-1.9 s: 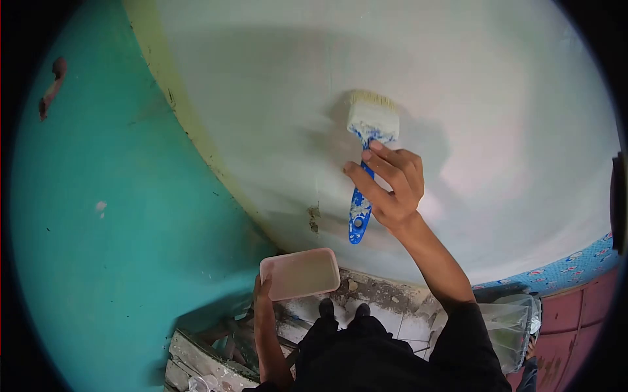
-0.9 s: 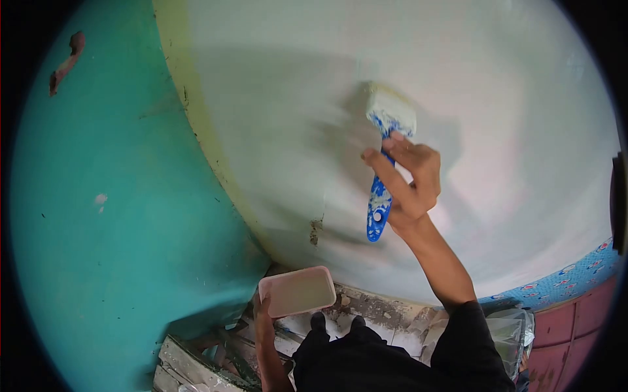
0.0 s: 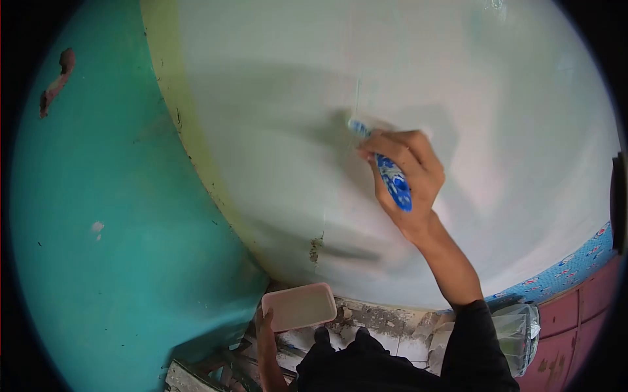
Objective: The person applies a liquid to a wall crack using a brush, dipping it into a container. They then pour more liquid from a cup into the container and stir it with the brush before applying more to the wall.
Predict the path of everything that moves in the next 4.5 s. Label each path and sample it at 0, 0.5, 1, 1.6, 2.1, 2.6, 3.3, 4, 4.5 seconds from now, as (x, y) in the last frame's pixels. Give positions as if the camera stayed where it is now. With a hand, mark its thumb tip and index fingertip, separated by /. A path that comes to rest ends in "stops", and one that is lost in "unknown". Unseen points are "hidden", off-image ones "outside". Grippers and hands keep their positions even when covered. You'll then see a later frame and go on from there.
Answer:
blue-handled paintbrush: (378, 159) (327, 252) (377, 85) (341, 220) (377, 207) (365, 252) (356, 281) (339, 290) (336, 277)
pink rectangular plastic container: (299, 307) (298, 308) (298, 307) (286, 306) (296, 306) (299, 307) (318, 303) (323, 300) (314, 299)
left hand: (270, 309)/(271, 302) (269, 311)/(271, 304) (267, 310)/(270, 304) (255, 309)/(257, 301) (264, 308)/(267, 301) (270, 309)/(273, 302) (290, 301)/(291, 293) (297, 298)/(298, 291) (287, 301)/(288, 294)
right hand: (370, 157)/(366, 147) (328, 261)/(319, 260) (361, 91)/(358, 89) (338, 228)/(330, 230) (373, 210)/(371, 205) (361, 259)/(354, 262) (347, 284)/(348, 280) (335, 296)/(335, 289) (334, 290)/(330, 280)

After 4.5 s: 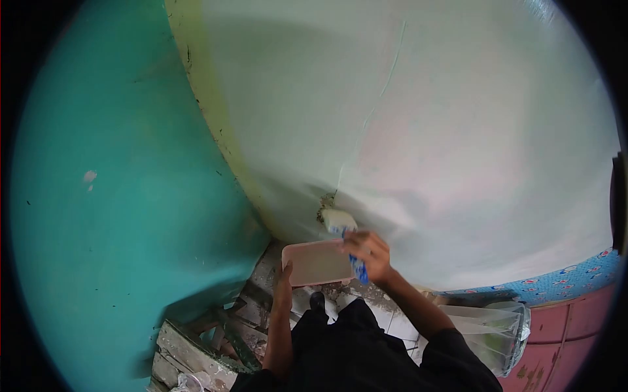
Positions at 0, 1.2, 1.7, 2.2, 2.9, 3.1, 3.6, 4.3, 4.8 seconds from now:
blue-handled paintbrush: (348, 241) (342, 207) (337, 231) (385, 125) (337, 196) (328, 231) (428, 12) (347, 201) (364, 185)
pink rectangular plastic container: (318, 263) (300, 271) (286, 272) (283, 270) (273, 279) (267, 281) (278, 274) stops
left hand: (289, 262)/(291, 255) (270, 274)/(275, 266) (257, 275)/(261, 269) (254, 276)/(258, 270) (243, 287)/(251, 282) (239, 287)/(247, 282) (249, 282)/(251, 274) stops
right hand: (343, 256)/(341, 244) (338, 220)/(331, 217) (339, 242)/(330, 235) (377, 125)/(380, 121) (332, 213)/(323, 208) (328, 238)/(321, 237) (412, 13)/(410, 10) (344, 212)/(335, 210) (362, 191)/(359, 179)

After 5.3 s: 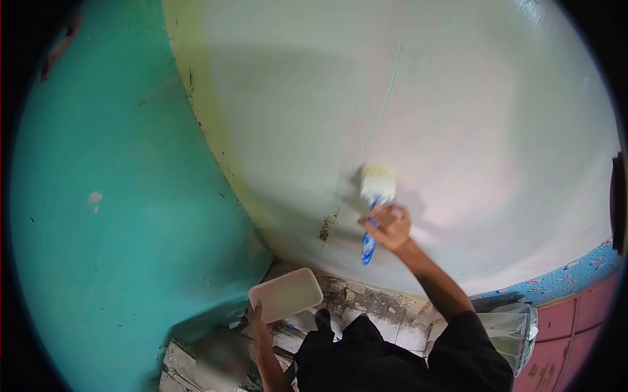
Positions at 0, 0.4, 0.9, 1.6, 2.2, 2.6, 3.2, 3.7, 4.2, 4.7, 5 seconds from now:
blue-handled paintbrush: (374, 210) (359, 249) (413, 210) (377, 246) (430, 197) (362, 262) (412, 202) (364, 266) (371, 308) (378, 302) (373, 304)
pink rectangular plastic container: (286, 295) (283, 294) (292, 291) (291, 290) (295, 289) (293, 292) (299, 290) (298, 294) (339, 294) (374, 293) (380, 291)
left hand: (258, 303)/(261, 297) (255, 301)/(259, 296) (263, 297)/(265, 290) (263, 296)/(265, 289) (265, 293)/(267, 286) (264, 296)/(265, 290) (267, 295)/(267, 288) (269, 298)/(270, 290) (307, 290)/(307, 281) (345, 288)/(344, 278) (352, 286)/(349, 276)
right hand: (366, 219)/(361, 221) (360, 254)/(354, 250) (399, 216)/(400, 221) (378, 252)/(374, 246) (419, 207)/(417, 205) (365, 271)/(359, 266) (405, 213)/(400, 210) (362, 271)/(359, 266) (367, 318)/(367, 311) (384, 311)/(378, 301) (392, 312)/(390, 300)

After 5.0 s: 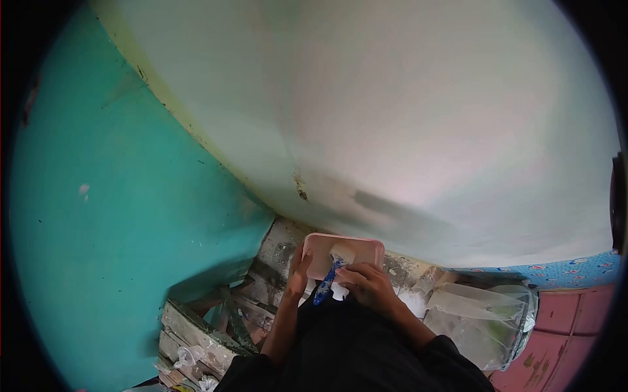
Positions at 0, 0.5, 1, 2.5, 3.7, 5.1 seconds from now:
blue-handled paintbrush: (334, 271) (337, 271) (342, 265) (311, 214) (304, 196) (317, 208)
pink rectangular plastic container: (342, 259) (347, 259) (352, 254) (385, 262) stops
left hand: (309, 250)/(312, 239) (313, 252)/(316, 241) (338, 282)/(315, 262) (304, 226)/(304, 221) (289, 213)/(294, 206) (309, 222)/(310, 215)
right hand: (348, 284)/(342, 271) (375, 264)/(379, 240) (378, 261)/(388, 236) (408, 266)/(414, 246) (410, 273)/(419, 250) (409, 272)/(417, 250)

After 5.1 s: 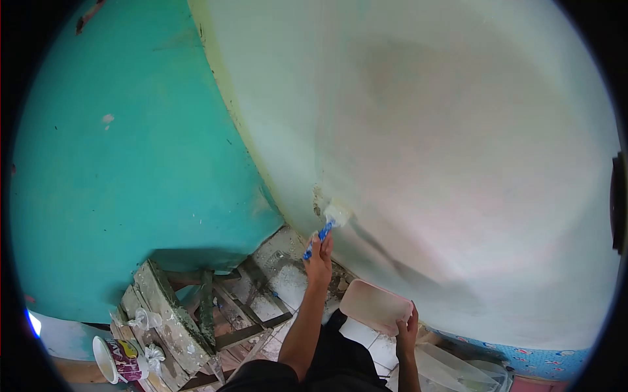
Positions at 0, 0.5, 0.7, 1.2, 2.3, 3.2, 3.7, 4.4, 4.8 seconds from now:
blue-handled paintbrush: (327, 227) (324, 237) (335, 228) (328, 245) (328, 253) (329, 246) (328, 223) (330, 245) (331, 229)
left hand: (314, 238)/(317, 232) (319, 238)/(321, 237) (326, 234)/(330, 231) (322, 250)/(324, 246) (320, 255)/(324, 253) (319, 252)/(322, 249) (312, 236)/(316, 229) (323, 246)/(326, 245) (315, 239)/(317, 232)
right hand: (397, 321)/(412, 301) (397, 321)/(411, 301) (395, 320)/(409, 299) (400, 322)/(414, 301) (396, 325)/(412, 305) (404, 322)/(420, 301) (403, 324)/(419, 304) (404, 330)/(420, 311) (401, 330)/(416, 312)

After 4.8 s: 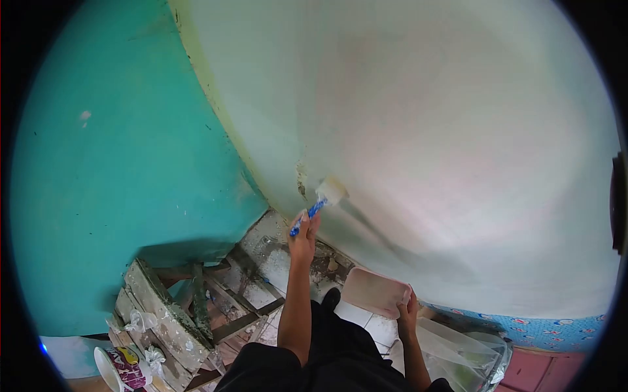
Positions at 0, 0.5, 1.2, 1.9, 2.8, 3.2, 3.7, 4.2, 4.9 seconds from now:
blue-handled paintbrush: (318, 206) (315, 228) (318, 220) (297, 207) (290, 142) (273, 63) (259, 114) (268, 129) (292, 84)
pink rectangular plastic container: (376, 293) (373, 301) (372, 293) (366, 293) (359, 289) (360, 284) (370, 278) (361, 281) (354, 259)
left hand: (302, 218)/(304, 211) (311, 227)/(311, 227) (306, 228)/(308, 223) (285, 216)/(288, 211) (273, 139)/(283, 139) (236, 86)/(246, 71) (241, 105)/(251, 109) (246, 145)/(256, 138) (252, 111)/(270, 106)
right hand: (398, 305)/(411, 285) (394, 312)/(407, 292) (394, 305)/(406, 283) (389, 304)/(400, 282) (384, 300)/(394, 278) (386, 296)/(396, 272) (396, 291)/(405, 269) (387, 291)/(395, 270) (381, 272)/(385, 253)

